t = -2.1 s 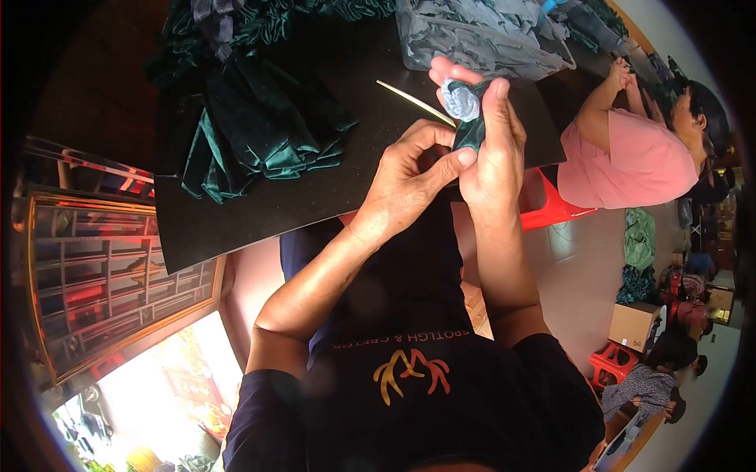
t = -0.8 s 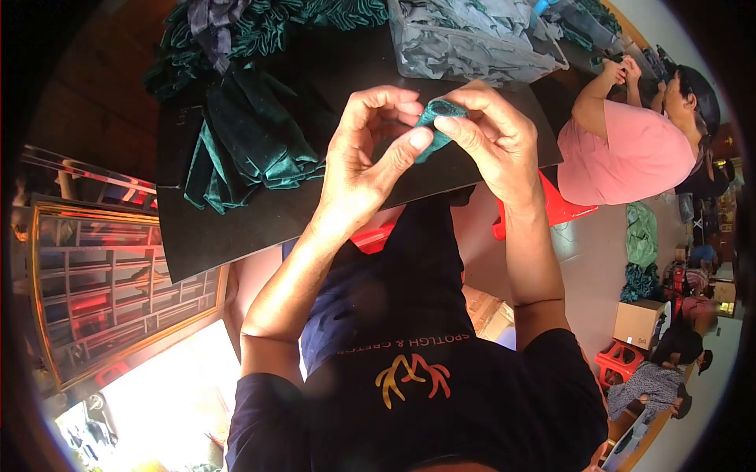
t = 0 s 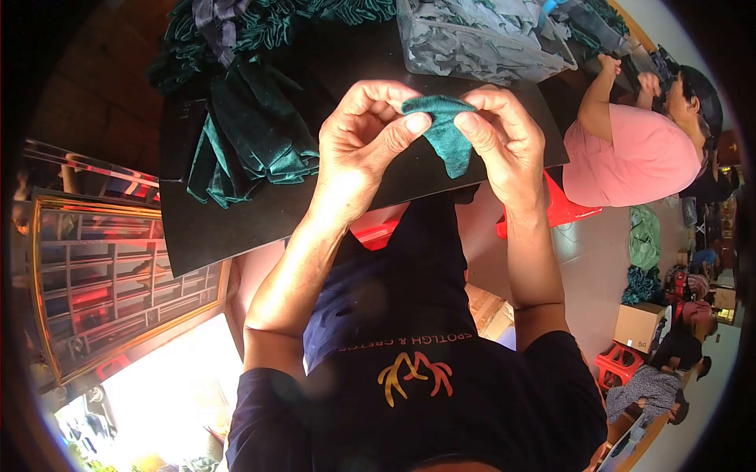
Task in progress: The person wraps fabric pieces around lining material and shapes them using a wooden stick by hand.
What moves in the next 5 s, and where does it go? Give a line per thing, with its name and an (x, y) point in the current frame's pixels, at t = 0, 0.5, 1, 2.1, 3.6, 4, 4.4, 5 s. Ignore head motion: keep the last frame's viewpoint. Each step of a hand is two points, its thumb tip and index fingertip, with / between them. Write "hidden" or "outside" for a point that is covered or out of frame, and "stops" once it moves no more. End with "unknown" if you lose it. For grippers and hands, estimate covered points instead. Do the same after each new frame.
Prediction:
dark green velvet fabric piece: (445, 127) (469, 127) (468, 116) (401, 142) (354, 117) (389, 115) (406, 123) (405, 141)
wooden stick: (440, 117) (440, 117) (440, 117) (434, 114) (414, 170) (435, 162) (442, 163) (443, 171)
left hand: (426, 121)/(411, 103) (445, 162)/(444, 147) (434, 166)/(428, 147) (385, 116)/(426, 144) (326, 97)/(393, 88) (407, 123)/(407, 102) (426, 145)/(413, 111) (398, 125)/(387, 95)
right hand: (458, 122)/(464, 109) (495, 77)/(481, 76) (514, 76)/(501, 72) (453, 127)/(458, 113) (456, 209)/(448, 202) (460, 192)/(452, 184) (456, 178)/(448, 170) (458, 190)/(452, 181)

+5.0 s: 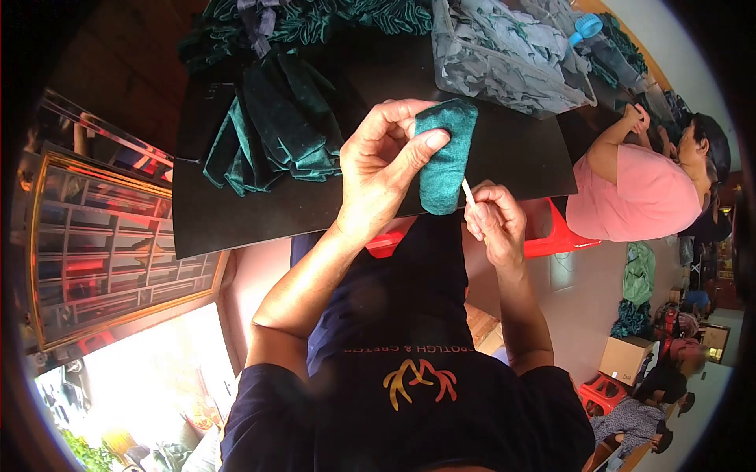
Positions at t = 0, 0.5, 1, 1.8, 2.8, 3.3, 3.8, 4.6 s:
dark green velvet fabric piece: (446, 156) (452, 166) (451, 156) (460, 187) (463, 166) (463, 159) (463, 149) (469, 148)
wooden stick: (467, 189) (471, 188) (483, 188) (485, 197) (485, 188) (480, 186) (475, 183) hidden
left hand: (442, 139)/(436, 109) (465, 158)/(461, 129) (463, 163)/(461, 141) (476, 172)/(488, 158) (480, 150)/(488, 137) (486, 133)/(492, 129) (476, 119)/(479, 88) (479, 120)/(485, 97)
right hand: (480, 208)/(475, 199) (482, 198)/(474, 191) (492, 198)/(482, 188) (490, 201)/(480, 201) (483, 196)/(481, 191) (475, 195)/(458, 202) (480, 189)/(464, 189) (474, 186)/(460, 184)

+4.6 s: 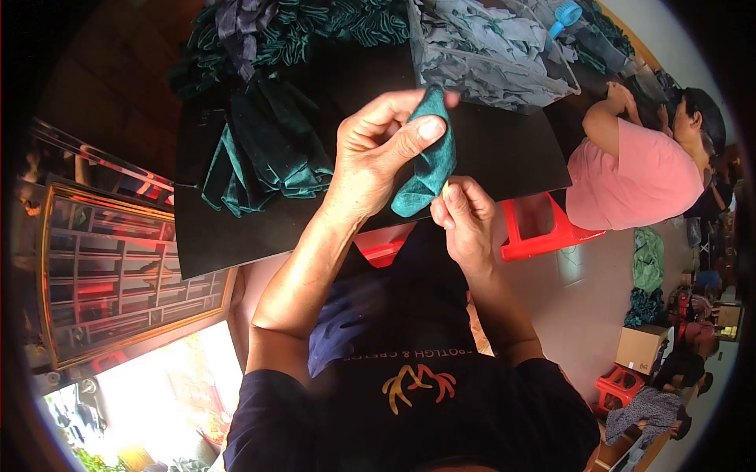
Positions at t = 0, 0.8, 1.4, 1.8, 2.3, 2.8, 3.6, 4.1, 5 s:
dark green velvet fabric piece: (431, 153) (437, 168) (419, 146) (433, 149) (439, 152) (437, 152) (403, 130) (417, 126) (421, 147)
wooden stick: hidden (464, 185) (442, 177) (468, 166) hidden hidden (435, 156) (445, 153) (455, 173)
left hand: (437, 125)/(443, 101) (432, 156)/(446, 138) (424, 119)/(424, 96) (435, 126)/(440, 114) (447, 127)/(447, 110) (454, 118)/(445, 77) (411, 103)/(408, 82) (457, 220)/(462, 201) (404, 115)/(398, 98)
right hand: (452, 190)/(439, 190) (471, 181)/(462, 190) (448, 180)/(436, 187) (469, 175)/(470, 175) (460, 183)/(452, 193) (455, 178)/(449, 184) (456, 176)/(450, 180) (454, 161)/(446, 162) (460, 180)/(452, 182)

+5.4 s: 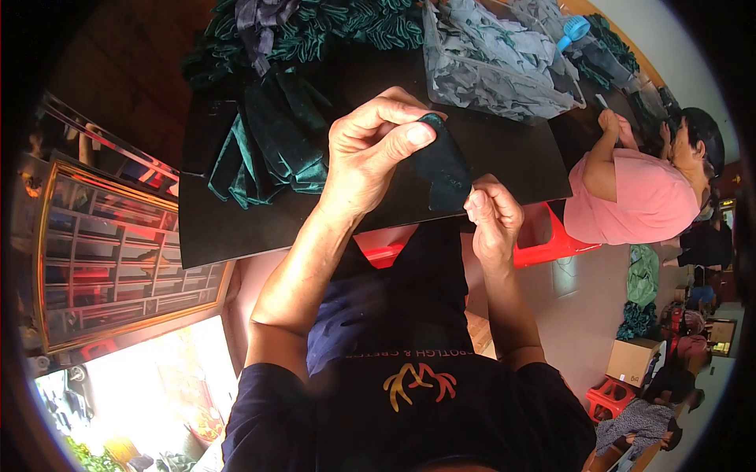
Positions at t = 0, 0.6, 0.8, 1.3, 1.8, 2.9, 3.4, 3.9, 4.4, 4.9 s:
dark green velvet fabric piece: (445, 163) (437, 157) (441, 155) (456, 146) (464, 161) (318, 79) (281, 122) (281, 122) (294, 119) (287, 98)
wooden stick: (472, 190) (470, 186) (469, 184) hidden hidden (439, 145) (436, 141) (434, 143) (434, 143) (422, 147)
stack of green velvet pieces: (272, 138) (272, 138) (272, 138) (272, 138) (272, 138) (272, 138) (272, 138) (272, 138) (307, 130) (314, 103)
left hand: (425, 133)/(429, 125) (435, 128)/(437, 107) (432, 131)/(437, 118) (441, 139)/(438, 125) (451, 158)/(440, 141) (313, 28)/(343, 30) (260, 102)/(230, 80) (255, 186)/(222, 167) (311, 192)/(279, 111) (344, 140)/(319, 91)
right hand: (474, 194)/(469, 196) (463, 188)/(462, 191) (464, 190)/(466, 188) (465, 190)/(462, 192) (466, 196)/(464, 203) (454, 178)/(451, 183) (457, 172)/(456, 177) (457, 172)/(457, 179) (456, 172)/(456, 179) (454, 164)/(460, 164)

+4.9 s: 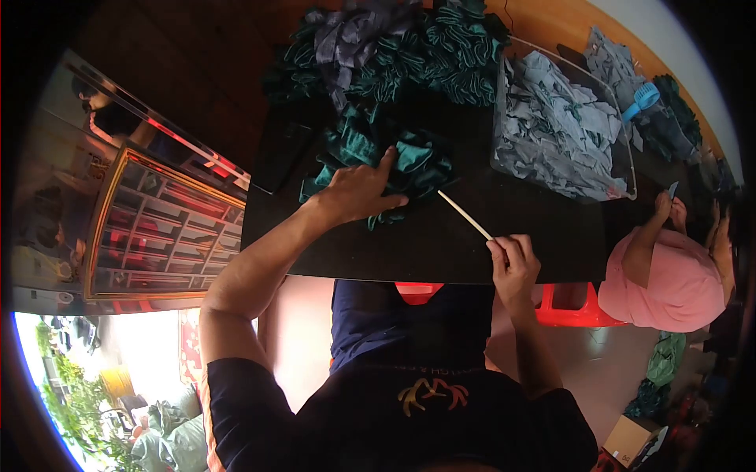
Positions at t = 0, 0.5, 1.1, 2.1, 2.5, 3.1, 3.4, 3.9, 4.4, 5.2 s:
wooden stick: (470, 219) (471, 216) (471, 216) (476, 215) (474, 213) (475, 214) (461, 201) (478, 216) (478, 218) (521, 233)
stack of green velvet pieces: (380, 162) (377, 129) stops
pale blue-grey inside-out fabric piece: hidden hidden hidden hidden hidden hidden hidden hidden (592, 112) (519, 145)
left hand: (403, 201)/(387, 146) (410, 142)/(385, 108) (189, 445)/(107, 463) (213, 308)/(217, 326) outside outside (612, 318)/(622, 308) (590, 123)/(579, 109) (594, 95)/(591, 91) (511, 95)/(520, 57)
right hand: (494, 241)/(500, 242) (494, 238)/(499, 240) (493, 239)/(499, 240) (495, 235)/(502, 239) (497, 236)/(504, 240) (499, 239)/(508, 242) (499, 241)/(506, 243) (500, 241)/(508, 243) (497, 244)/(506, 247) (523, 192)/(527, 182)

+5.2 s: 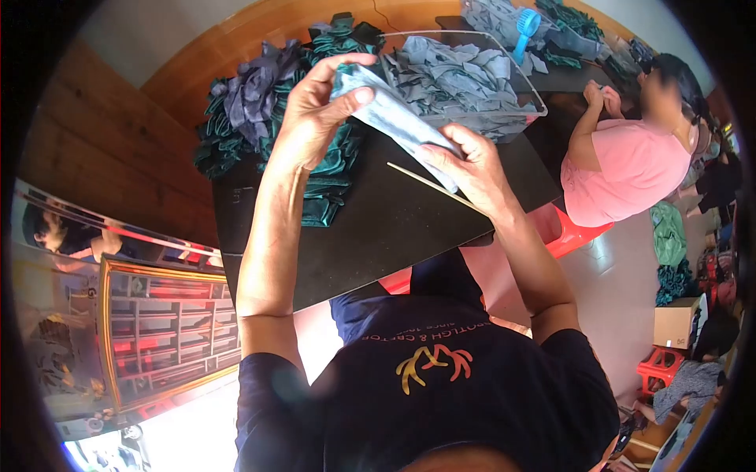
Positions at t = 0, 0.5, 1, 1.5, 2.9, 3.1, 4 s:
pale blue-grey inside-out fabric piece: (399, 123) (360, 167) (351, 162) (375, 199) (389, 192) (383, 186) (378, 186)
left hand: (372, 91)/(370, 59) (335, 138)/(336, 128) (352, 177)/(362, 176) (355, 186)/(356, 183) (385, 193)/(381, 188) (379, 184)/(373, 178) (377, 183)/(375, 178)
right hand: (421, 156)/(426, 147) (386, 190)/(388, 180) (372, 187)/(378, 180) (377, 172)/(379, 174) (392, 182)/(388, 184) (386, 184)/(385, 184) (382, 189)/(390, 179)

